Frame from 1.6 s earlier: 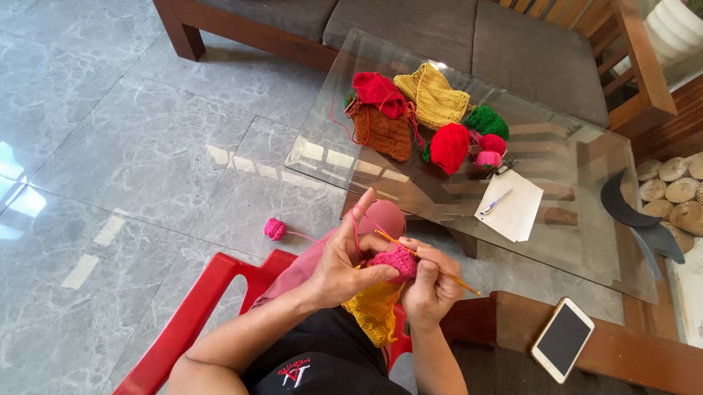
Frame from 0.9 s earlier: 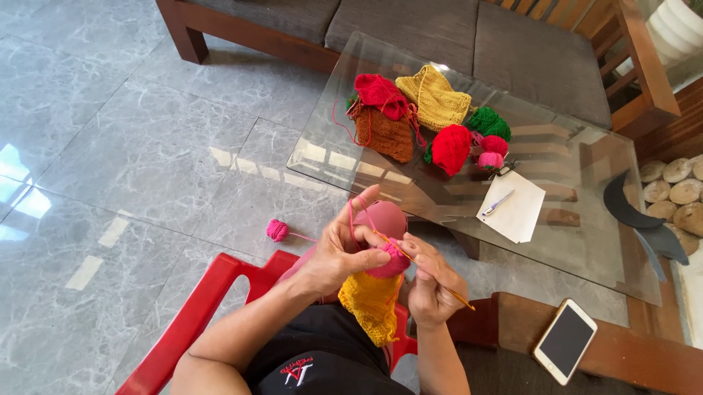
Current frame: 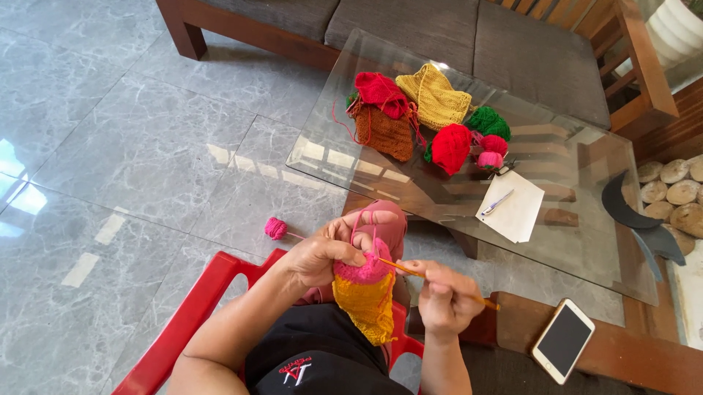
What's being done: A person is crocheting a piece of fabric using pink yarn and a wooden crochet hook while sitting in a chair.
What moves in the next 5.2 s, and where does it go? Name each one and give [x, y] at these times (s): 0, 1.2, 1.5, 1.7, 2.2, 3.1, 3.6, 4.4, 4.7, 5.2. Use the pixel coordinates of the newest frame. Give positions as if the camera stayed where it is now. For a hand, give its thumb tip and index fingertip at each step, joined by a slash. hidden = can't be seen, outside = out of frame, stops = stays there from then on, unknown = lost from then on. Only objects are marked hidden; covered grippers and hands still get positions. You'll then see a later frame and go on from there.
orange crochet hook: [437, 283] [438, 260] [441, 275] [439, 266] [418, 256] [424, 259] [441, 259] [420, 298] [415, 282] [443, 280]
left hand: [365, 263]/[392, 218] [383, 262]/[382, 199] [371, 270]/[393, 217] [372, 273]/[396, 222] [395, 262]/[385, 195] [391, 260]/[374, 200] [387, 263]/[383, 212] [390, 252]/[379, 213] [389, 263]/[386, 209] [386, 254]/[388, 219]
right hand: [440, 286]/[432, 273] [449, 263]/[437, 257] [450, 282]/[433, 274] [451, 267]/[435, 264] [421, 257]/[411, 252] [435, 266]/[428, 259] [455, 259]/[442, 253] [410, 290]/[410, 278] [412, 285]/[404, 272] [452, 277]/[442, 275]

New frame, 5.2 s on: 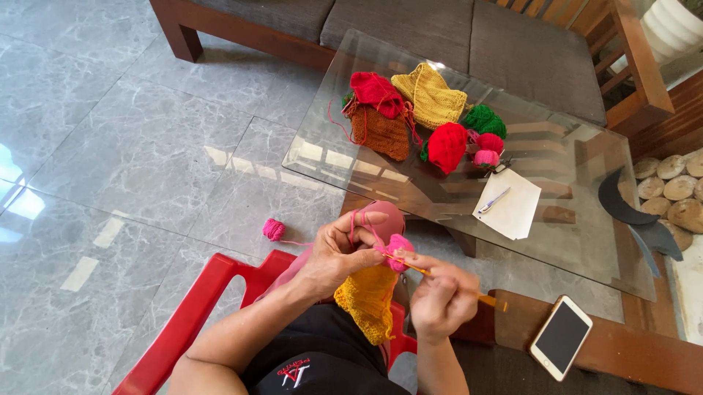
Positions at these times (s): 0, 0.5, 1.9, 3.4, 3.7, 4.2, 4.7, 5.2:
orange crochet hook: [439, 278] [415, 263] [421, 268] [417, 289] [433, 284] [427, 257] [404, 251] [404, 250]
left hand: [383, 253]/[384, 218] [392, 253]/[379, 202] [392, 257]/[376, 198] [373, 242]/[369, 201] [370, 243]/[373, 205] [387, 252]/[359, 193] [396, 256]/[363, 190] [394, 255]/[367, 189]
right hand: [448, 275]/[438, 272] [409, 258]/[402, 247] [418, 267]/[411, 261] [410, 286]/[408, 273] [429, 285]/[425, 272] [430, 257]/[420, 251] [402, 260]/[402, 256] [406, 264]/[401, 258]

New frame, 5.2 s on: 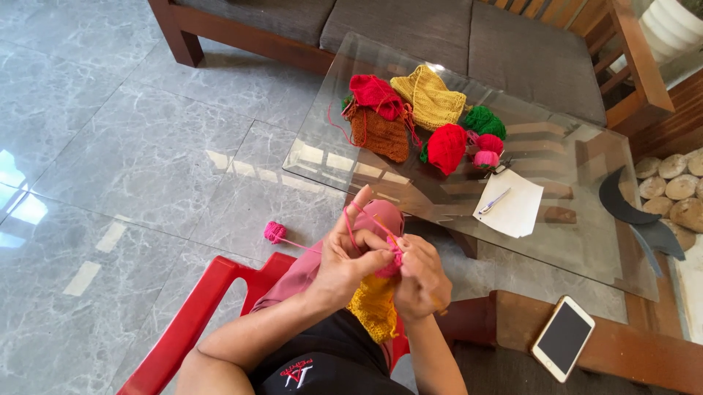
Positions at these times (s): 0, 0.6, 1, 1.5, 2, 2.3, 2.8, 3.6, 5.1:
orange crochet hook: [404, 250] [427, 287] [439, 273] [422, 260] [420, 264] [409, 258] [438, 270] [444, 274] [445, 254]
left hand: [394, 255]/[367, 189] [377, 243]/[363, 189] [378, 243]/[371, 198] [396, 264]/[376, 197] [395, 263]/[364, 185] [393, 259]/[362, 192] [385, 256]/[360, 187] [387, 268]/[385, 198] [391, 270]/[380, 203]
right hand: [406, 264]/[401, 258] [424, 284]/[419, 273] [439, 275]/[432, 265] [422, 263]/[412, 253] [421, 270]/[413, 257] [398, 261]/[397, 255] [440, 276]/[427, 264] [448, 281]/[439, 268] [466, 254]/[448, 250]

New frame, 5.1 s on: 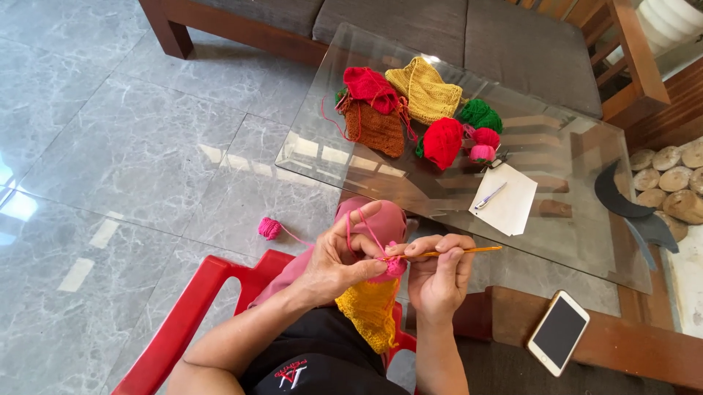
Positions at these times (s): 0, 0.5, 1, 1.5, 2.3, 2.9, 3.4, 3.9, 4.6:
orange crochet hook: [442, 252] [442, 269] [432, 279] [393, 281] [433, 294] [440, 265] [423, 265] [413, 263] [438, 275]
left hand: [387, 269]/[375, 201] [384, 263]/[377, 204] [372, 246]/[364, 204] [383, 249]/[362, 194] [374, 257]/[377, 196] [376, 268]/[390, 222] [388, 259]/[364, 192] [383, 252]/[361, 187] [381, 251]/[364, 191]
right hand: [463, 252]/[445, 248] [450, 271]/[433, 263] [419, 272]/[416, 262] [384, 276]/[383, 268] [430, 296]/[418, 282] [445, 262]/[431, 261] [423, 268]/[417, 257] [414, 270]/[403, 257] [437, 277]/[427, 267]

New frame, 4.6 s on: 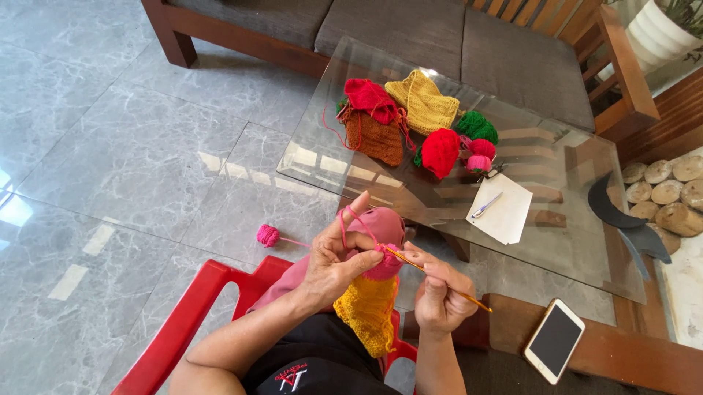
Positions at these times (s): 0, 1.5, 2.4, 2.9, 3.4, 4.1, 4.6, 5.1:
orange crochet hook: [436, 278] [437, 261] [423, 277] [395, 269] [433, 273] [439, 282] [421, 264] [438, 262]
left hand: [381, 254]/[365, 195] [384, 262]/[376, 245] [379, 255]/[377, 243] [386, 260]/[368, 200] [374, 255]/[366, 203] [370, 259]/[383, 224] [381, 262]/[378, 217] [355, 232]/[351, 258]
right hand: [436, 279]/[426, 269] [454, 264]/[435, 262] [417, 273]/[407, 262] [385, 270]/[381, 265] [434, 279]/[418, 268] [439, 282]/[430, 274] [429, 265]/[413, 258] [451, 264]/[440, 257]

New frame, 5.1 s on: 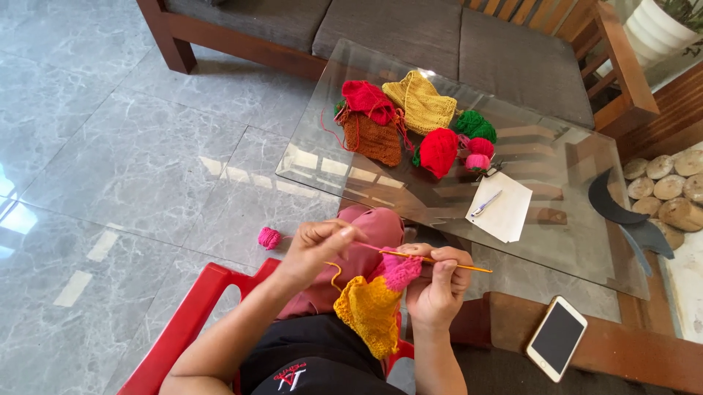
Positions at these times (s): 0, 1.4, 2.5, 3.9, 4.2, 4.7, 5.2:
orange crochet hook: [435, 261] [427, 280] [431, 286] [427, 302] [430, 300] [435, 300] [447, 281]
left hand: [352, 233]/[349, 259] [405, 270]/[367, 183] [384, 249]/[368, 189] [368, 257]/[388, 212] [380, 253]/[377, 197] [370, 260]/[386, 210] [385, 257]/[387, 208]
right hand: [448, 263]/[437, 257] [425, 276]/[418, 272] [427, 286]/[420, 275] [423, 303]/[417, 293] [426, 301]/[420, 290] [432, 300]/[424, 294] [450, 283]/[444, 272]

